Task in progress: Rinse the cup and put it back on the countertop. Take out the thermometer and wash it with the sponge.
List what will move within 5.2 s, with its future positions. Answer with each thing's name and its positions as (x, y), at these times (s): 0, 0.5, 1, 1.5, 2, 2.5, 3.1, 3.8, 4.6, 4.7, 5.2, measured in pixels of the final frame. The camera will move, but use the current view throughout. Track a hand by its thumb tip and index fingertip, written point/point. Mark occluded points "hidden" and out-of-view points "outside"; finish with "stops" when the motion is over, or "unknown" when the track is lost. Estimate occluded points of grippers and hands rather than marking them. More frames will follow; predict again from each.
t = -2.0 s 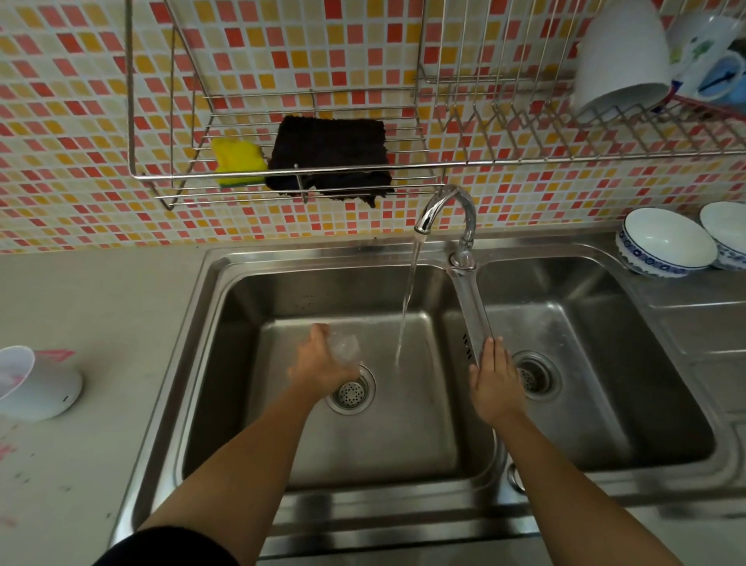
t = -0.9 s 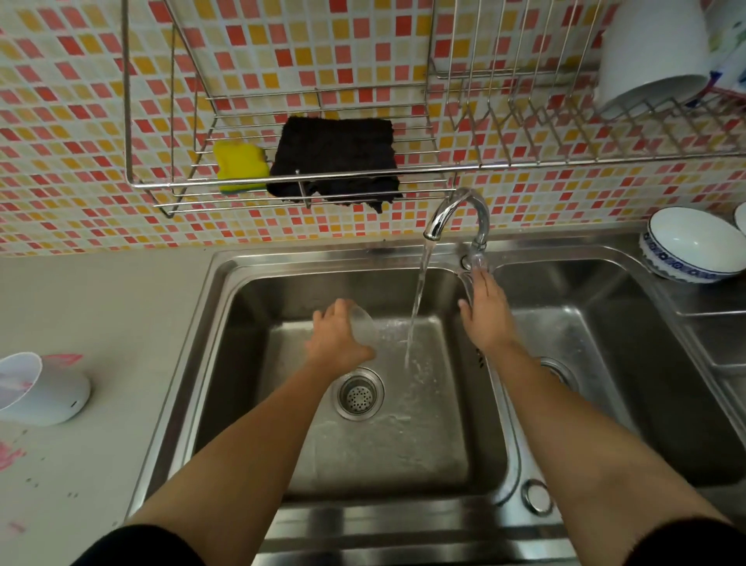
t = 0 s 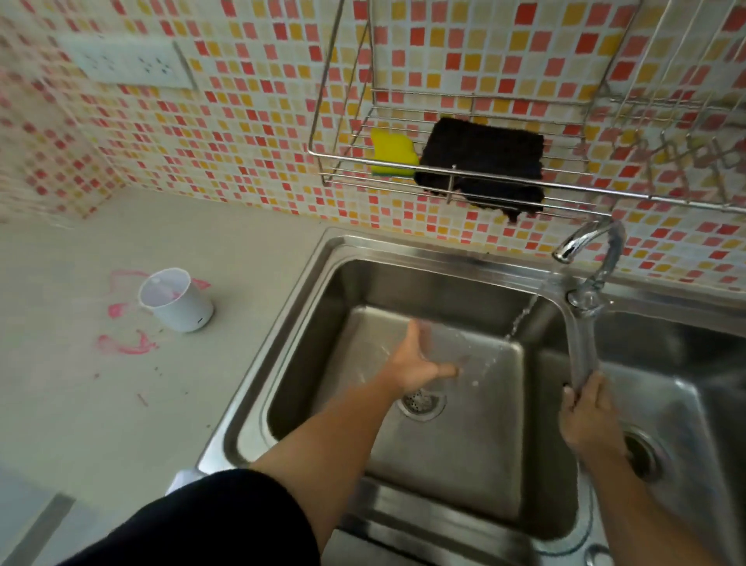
clear plastic cup: (439, 349) (345, 374) (236, 281) (260, 267) (257, 272) stops
white stick thermometer: (168, 291) (168, 291) (168, 291) (168, 291) (168, 291) (171, 293) (158, 273) (131, 232) (327, 307) (324, 307) (366, 314)
yellow and green sponge: (394, 153) (394, 153) (394, 153) (394, 153) (394, 153) (394, 153) (394, 153) (394, 153) (397, 150) (396, 148) (425, 54)
left hand: (465, 376)/(434, 336) (351, 383)/(337, 353) (241, 301)/(223, 253) (264, 283)/(248, 248) (160, 243)/(170, 248) (169, 285)/(180, 279) (159, 264)/(161, 267) (121, 208)/(133, 219) (314, 280)/(325, 292) (311, 280)/(321, 292) (357, 289)/(363, 306)
right hand: (565, 399)/(597, 386) (475, 402)/(476, 399) (246, 364)/(271, 334) (227, 364)/(263, 334) (160, 329)/(217, 296) (150, 320)/(195, 285) (153, 320)/(201, 287) (208, 317)/(221, 291) (369, 131)/(409, 124) (367, 154)/(413, 147) (415, 98)/(426, 75)

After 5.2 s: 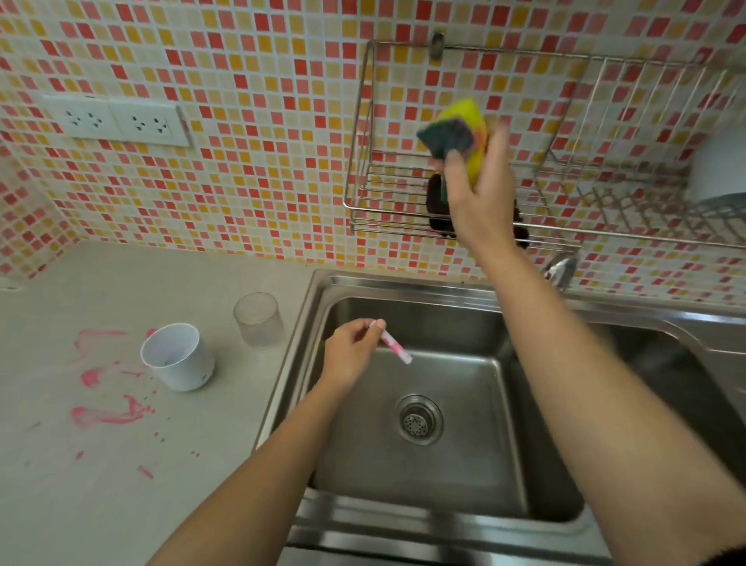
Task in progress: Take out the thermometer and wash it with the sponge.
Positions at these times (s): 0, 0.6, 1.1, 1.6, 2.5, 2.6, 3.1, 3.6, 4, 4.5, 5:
white stick thermometer: (393, 344) (427, 369) (434, 371) (440, 376) (438, 382) (439, 382) (448, 394) (445, 395) (467, 382) (491, 363) (505, 343)
yellow and green sponge: (457, 138) (437, 376) (446, 375) (447, 376) (450, 398) (452, 397) (457, 417) (451, 408) (477, 394) (551, 363) (542, 358)
left hand: (381, 322)/(387, 337) (418, 349)/(421, 358) (422, 361)/(425, 357) (430, 366)/(433, 371) (428, 368)/(434, 372) (431, 370)/(436, 374) (447, 380)/(446, 392) (446, 375)/(445, 399) (465, 365)/(461, 387) (473, 343)/(473, 364) (495, 324)/(497, 330)
right hand: (455, 169)/(461, 153) (447, 381)/(432, 362) (439, 385)/(443, 374) (446, 391)/(451, 380) (454, 390)/(443, 370) (450, 390)/(446, 371) (454, 391)/(458, 408) (459, 393)/(465, 405) (494, 371)/(484, 382) (555, 352)/(580, 326) (545, 347)/(547, 335)

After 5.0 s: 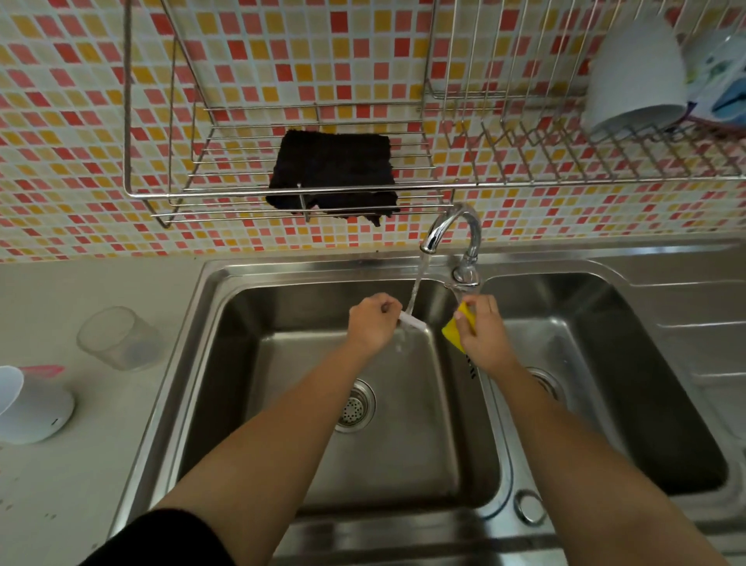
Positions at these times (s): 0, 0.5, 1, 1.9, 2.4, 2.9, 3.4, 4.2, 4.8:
white stick thermometer: (409, 320) (408, 318) (405, 317) (408, 318) (407, 322) (418, 323) (411, 311) (393, 313) (339, 376)
yellow and green sponge: (458, 327) (423, 327) (418, 320) (417, 318) (424, 337) (434, 326) (457, 317) (481, 316) hidden
left hand: (395, 301)/(401, 306) (404, 312)/(407, 314) (403, 302)/(402, 322) (403, 309)/(405, 327) (400, 313)/(404, 320) (418, 317)/(417, 318) (403, 299)/(399, 304) (400, 320)/(393, 321) (340, 378)/(329, 386)
right hand: (456, 316)/(459, 301) (409, 332)/(408, 305) (423, 335)/(421, 325) (421, 330)/(421, 331) (418, 315)/(404, 328) (432, 300)/(427, 323) (456, 315)/(443, 297) (461, 315)/(473, 313) (391, 368)/(404, 375)

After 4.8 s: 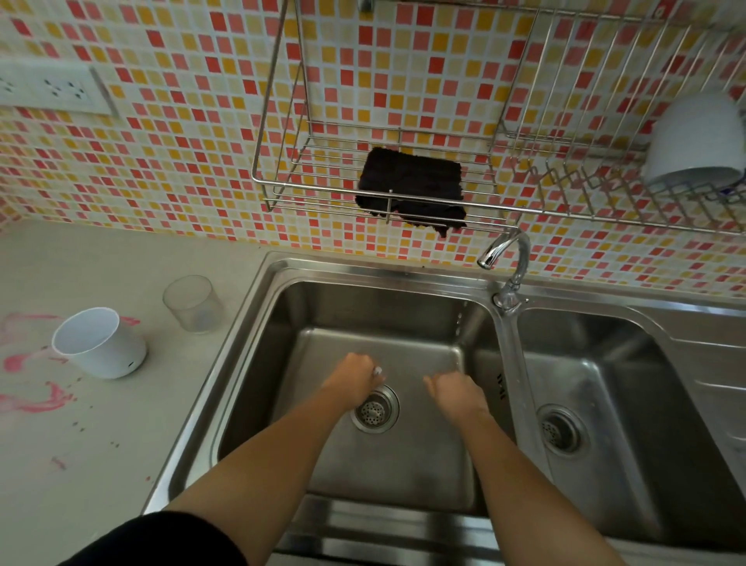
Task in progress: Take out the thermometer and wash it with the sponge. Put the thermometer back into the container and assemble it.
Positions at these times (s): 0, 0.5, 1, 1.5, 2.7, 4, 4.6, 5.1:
white cylindrical container: (100, 343) (100, 343) (100, 343) (100, 343) (100, 343) (116, 339) (122, 339) (123, 339)
white stick thermometer: (378, 371) (360, 394) (328, 377) (287, 359) (267, 378) (77, 325) (89, 330) (90, 332)
yellow and green sponge: hidden hidden (378, 164) (335, 196) (320, 176) stops
left hand: (379, 373)/(367, 380) (362, 390)/(351, 393) (333, 375)/(318, 390) (299, 357)/(278, 372) (279, 358)/(268, 371) (70, 303)/(77, 305) (83, 306)/(92, 304) (88, 310)/(96, 306)
right hand: (427, 372)/(437, 383) (429, 359)/(430, 385) (358, 146)/(375, 118) (322, 174)/(344, 184) (285, 143)/(308, 158) (60, 368)/(109, 321) (67, 367)/(115, 319) (67, 368)/(114, 318)

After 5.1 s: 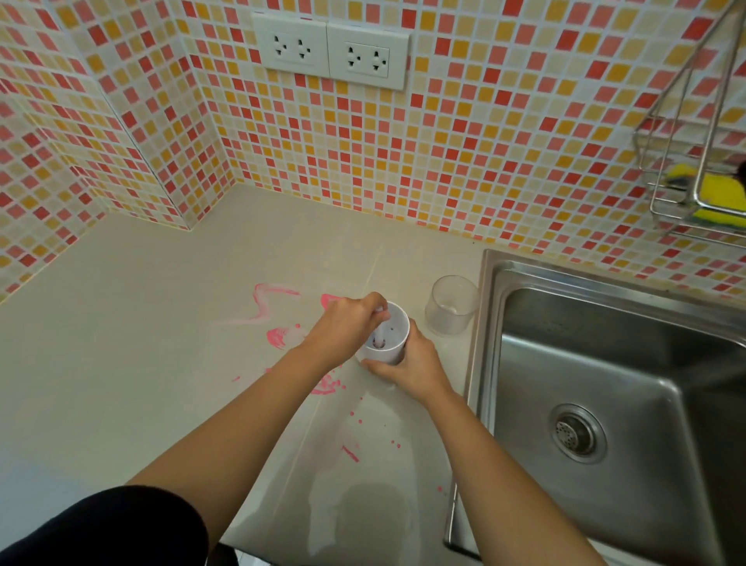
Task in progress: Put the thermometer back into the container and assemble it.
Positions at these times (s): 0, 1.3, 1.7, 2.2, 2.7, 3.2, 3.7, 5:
clear plastic cup: (451, 303) (451, 303) (451, 303) (451, 302) (451, 307) (449, 326) (448, 325) (447, 340)
white cylindrical container: (386, 334) (384, 333) (382, 337) (386, 335) (389, 333) (394, 336) (404, 288) (463, 301)
white stick thermometer: (380, 328) (379, 331) (382, 330) (387, 332) (389, 331) (393, 334) (421, 293) hidden
left hand: (384, 307)/(379, 300) (379, 324)/(383, 303) (386, 350)/(369, 297) (397, 365)/(377, 301) (405, 362)/(381, 312) (406, 368)/(388, 315) (400, 321)/(411, 262) (416, 313)/(482, 301)
right hand: (362, 363)/(388, 313) (363, 362)/(388, 316) (449, 346)/(474, 324) (425, 321)/(463, 293) (426, 328)/(464, 299) (426, 351)/(456, 318) (426, 353)/(463, 315) (432, 355)/(455, 324)

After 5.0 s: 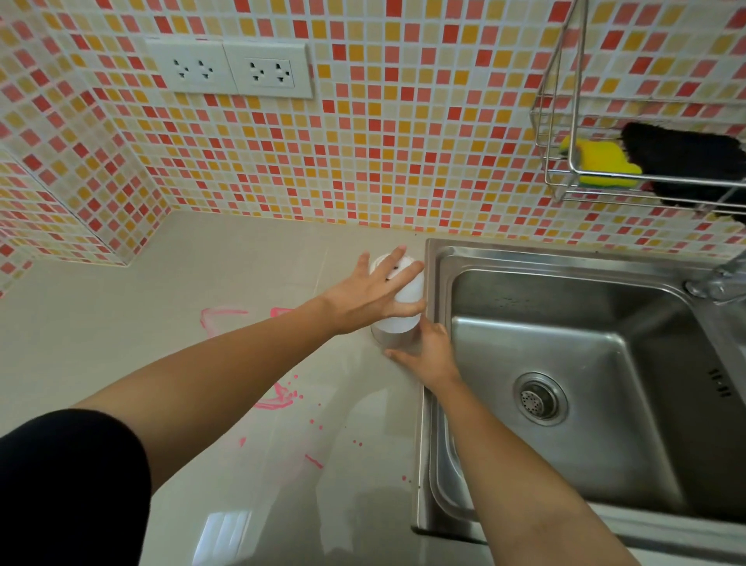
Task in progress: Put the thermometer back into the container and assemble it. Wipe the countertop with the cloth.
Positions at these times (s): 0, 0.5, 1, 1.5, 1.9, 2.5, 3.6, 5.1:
clear plastic cup: (395, 333) (399, 339) (400, 345) (399, 342) hidden hidden hidden (380, 349)
white cylindrical container: (397, 293) (405, 299) (396, 313) (396, 312) (389, 308) stops
black cloth: (688, 166) (688, 166) (688, 166) (688, 166) (688, 166) (663, 176) (719, 71) (333, 473)
left hand: (359, 311)/(417, 290) (402, 323)/(422, 265) (395, 331)/(410, 277) (395, 336)/(405, 267) (523, 271)/(529, 212) (672, 226)/(643, 155) (589, 171)/(559, 139) (330, 512)/(348, 462)
right hand: (383, 350)/(402, 316) (387, 351)/(410, 319) (387, 350)/(407, 320) (399, 354)/(414, 316) (569, 289)/(560, 280) (664, 177)/(690, 158) outside (399, 474)/(413, 425)

